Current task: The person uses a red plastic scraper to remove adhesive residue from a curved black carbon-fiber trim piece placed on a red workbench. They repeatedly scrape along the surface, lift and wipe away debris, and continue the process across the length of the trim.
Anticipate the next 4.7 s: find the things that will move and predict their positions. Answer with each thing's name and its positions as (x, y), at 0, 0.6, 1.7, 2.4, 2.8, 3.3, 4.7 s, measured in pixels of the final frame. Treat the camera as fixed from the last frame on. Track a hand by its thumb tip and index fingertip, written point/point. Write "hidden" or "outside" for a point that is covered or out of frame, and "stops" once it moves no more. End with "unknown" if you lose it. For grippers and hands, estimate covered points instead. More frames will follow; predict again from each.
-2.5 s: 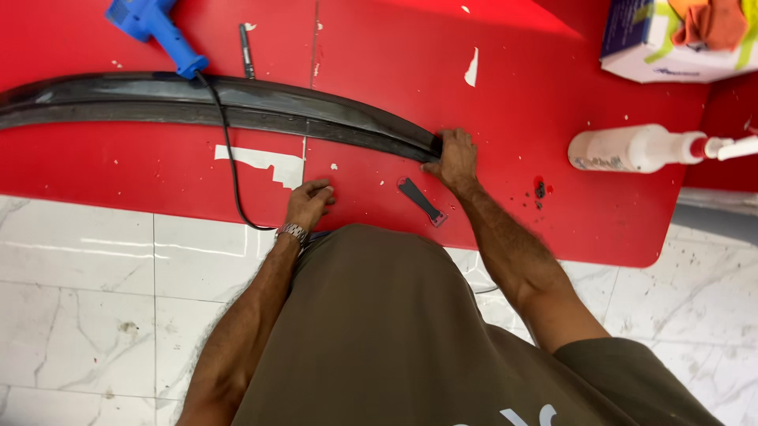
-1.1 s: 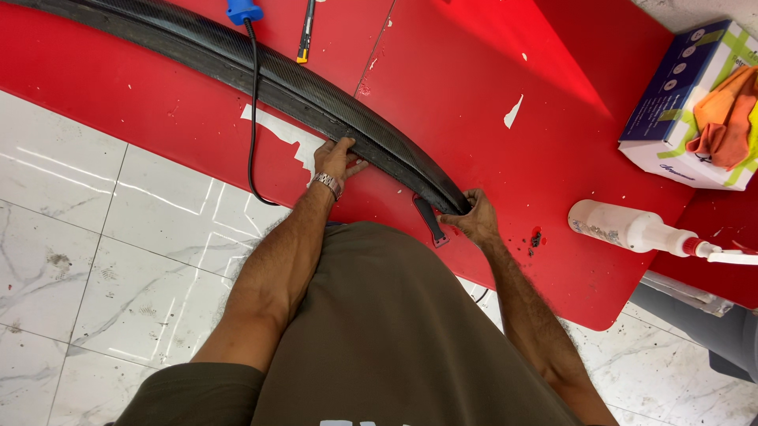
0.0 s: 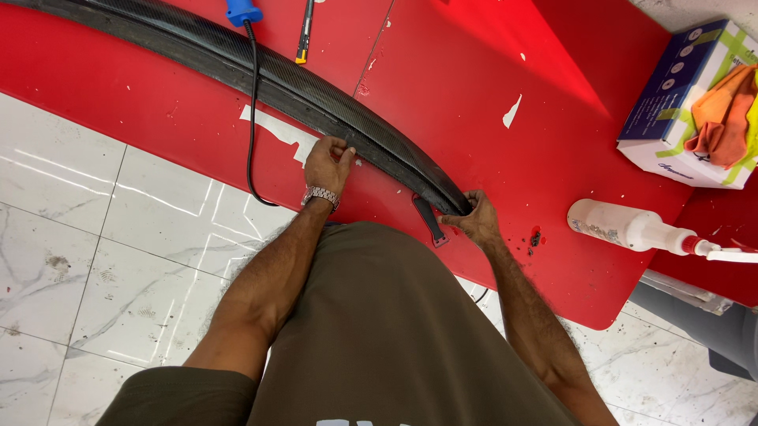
curved black carbon-fiber trim: (267, 80) (268, 82) (302, 89) (300, 96) (315, 105) (329, 115) (331, 107)
red and black plastic scraper: (429, 220) (429, 220) (430, 228) (394, 205) (412, 220) (415, 217) (407, 214)
left hand: (352, 150)/(344, 146) (353, 141)/(354, 137) (417, 219)/(426, 212) (399, 218)/(397, 199) (420, 209)/(423, 211) (420, 208)/(425, 212) (410, 205)/(415, 211)
right hand: (442, 217)/(464, 199) (443, 217)/(465, 197) (453, 209)/(469, 181) (449, 203)/(466, 181) (436, 208)/(452, 171) (432, 206)/(454, 183) (425, 201)/(445, 173)

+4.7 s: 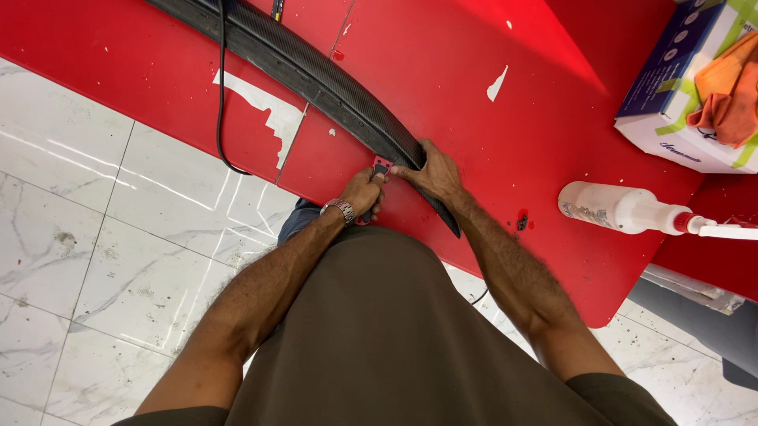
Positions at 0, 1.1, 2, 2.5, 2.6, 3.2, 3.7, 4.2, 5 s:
left hand: (380, 175)/(387, 182) (391, 181)/(393, 187) (377, 173)/(385, 181) (378, 174)/(383, 184) (378, 175)/(383, 185) (377, 174)/(384, 172) (378, 171)/(382, 163) (376, 176)/(379, 161) (383, 178)/(387, 162)
right hand: (389, 166)/(417, 141) (389, 177)/(411, 138) (386, 168)/(414, 150) (387, 177)/(416, 140) (387, 177)/(416, 139) (390, 176)/(411, 144) (389, 176)/(409, 147) (391, 149)/(412, 150) (398, 152)/(415, 157)

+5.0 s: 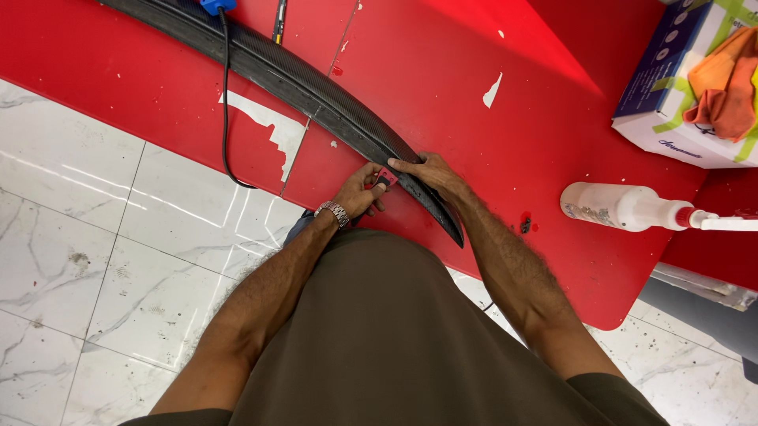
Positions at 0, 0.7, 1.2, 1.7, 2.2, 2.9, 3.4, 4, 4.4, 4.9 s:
curved black carbon-fiber trim: (282, 77) (282, 77) (277, 72) (274, 71) (273, 69) (273, 72) (271, 74) (273, 70) (272, 69) (270, 64)
red and black plastic scraper: (375, 192) (382, 187) (383, 187) (384, 186) (383, 190) (390, 194) (393, 193) (371, 187) (366, 190) (364, 191)
left hand: (383, 186)/(387, 170) (386, 181)/(394, 165) (390, 183)/(396, 166) (392, 183)/(397, 166) (394, 183)/(399, 171) (402, 188)/(409, 173) (402, 191)/(415, 171) (377, 164)/(371, 146) (365, 147)/(381, 150) (369, 151)/(377, 164)
right hand: (397, 160)/(414, 165) (390, 155)/(403, 171) (392, 154)/(408, 173) (389, 155)/(403, 176) (413, 161)/(414, 167) (414, 179)/(416, 181) (412, 176)/(416, 180) (404, 176)/(416, 148) (406, 173)/(415, 147) (406, 169)/(417, 147)

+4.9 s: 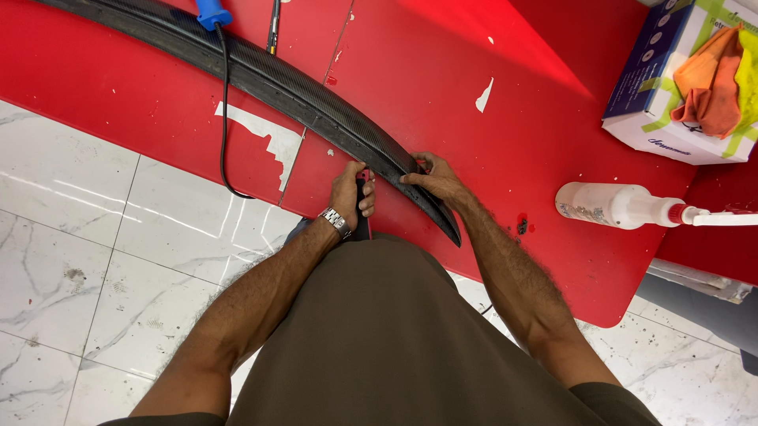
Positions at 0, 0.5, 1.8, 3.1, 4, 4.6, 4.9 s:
curved black carbon-fiber trim: (267, 80) (268, 80) (283, 87) (282, 91) stops
red and black plastic scraper: (362, 201) (363, 201) (371, 199) (379, 199) (372, 204) stops
left hand: (366, 161)/(374, 174) (364, 160)/(372, 178) (382, 187)/(384, 195) (381, 181)/(386, 192) (377, 182)/(382, 190) stops
right hand: (403, 178)/(413, 156) (402, 177)/(413, 156) (385, 191)/(409, 144) (380, 187)/(399, 153) (375, 195)/(391, 148) (375, 198)/(394, 150) (375, 195)/(397, 164)

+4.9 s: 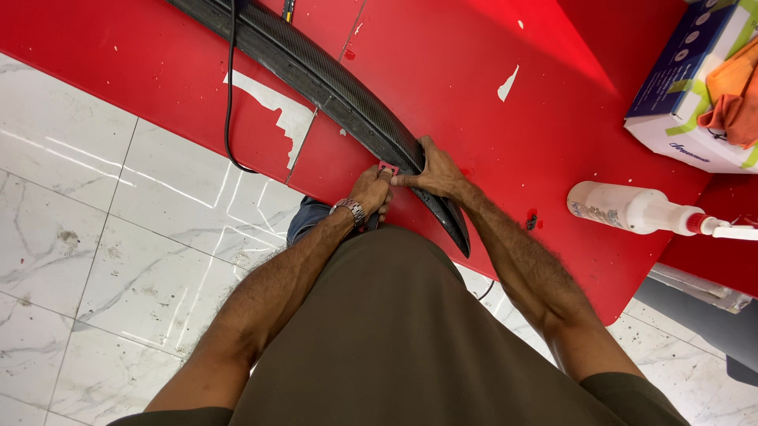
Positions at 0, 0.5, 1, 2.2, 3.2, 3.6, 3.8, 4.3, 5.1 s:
curved black carbon-fiber trim: (302, 66) (302, 65) (299, 57) (246, 23) stops
red and black plastic scraper: (380, 189) (375, 187) (363, 180) (332, 143) (365, 161) (351, 174) (345, 171) (331, 123) (333, 119)
small black clump of adhesive residue: hidden hidden hidden (347, 138) (378, 154) (393, 160) (420, 155) (504, 209) (514, 200)
left hand: (387, 170)/(394, 181) (384, 163)/(384, 170) (381, 155)/(386, 169) (338, 144)/(336, 135) (366, 158)/(368, 152) (369, 160)/(373, 158) (363, 153)/(365, 152) (335, 127)/(335, 119) (334, 121)/(337, 114)
right hand: (390, 181)/(413, 150) (387, 173)/(415, 165) (393, 167)/(414, 147) (402, 178)/(432, 150) (381, 154)/(379, 160) (392, 153)/(390, 158) (418, 152)/(422, 151) (504, 206)/(514, 216) (520, 222)/(529, 220)

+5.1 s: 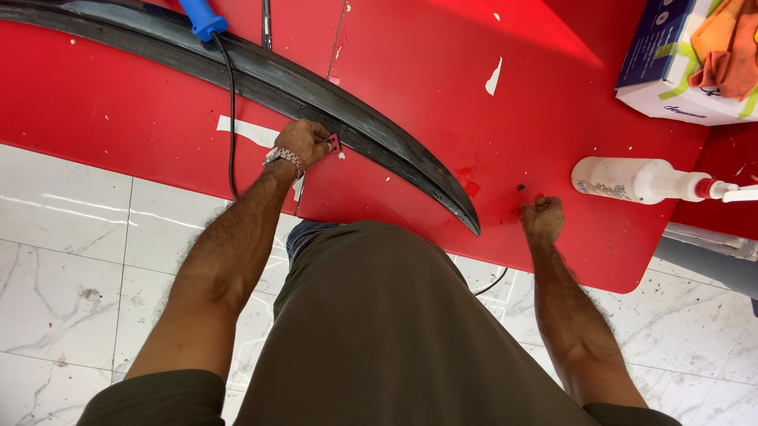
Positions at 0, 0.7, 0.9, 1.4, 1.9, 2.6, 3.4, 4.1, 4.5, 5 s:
red and black plastic scraper: (326, 143) (326, 141) (325, 141) (333, 146) (340, 154) (329, 143) (341, 152) (351, 160) (359, 166) (366, 171)
left hand: (328, 146)/(329, 137) (325, 144)/(325, 136) (326, 144)/(323, 138) (334, 149)/(332, 145) (341, 156)/(339, 153) (330, 145)/(326, 142) (343, 155)/(339, 154) (355, 164)/(351, 162) (362, 170)/(358, 169) (369, 175)/(365, 173)
right hand: (526, 208)/(534, 205) (412, 170)/(428, 138) (392, 168)/(404, 131) (395, 158)/(398, 125) (390, 161)/(395, 129) (401, 146)/(396, 126) (402, 143)/(396, 126) (401, 146)/(396, 127) (399, 148)/(394, 130) (399, 149)/(394, 133)

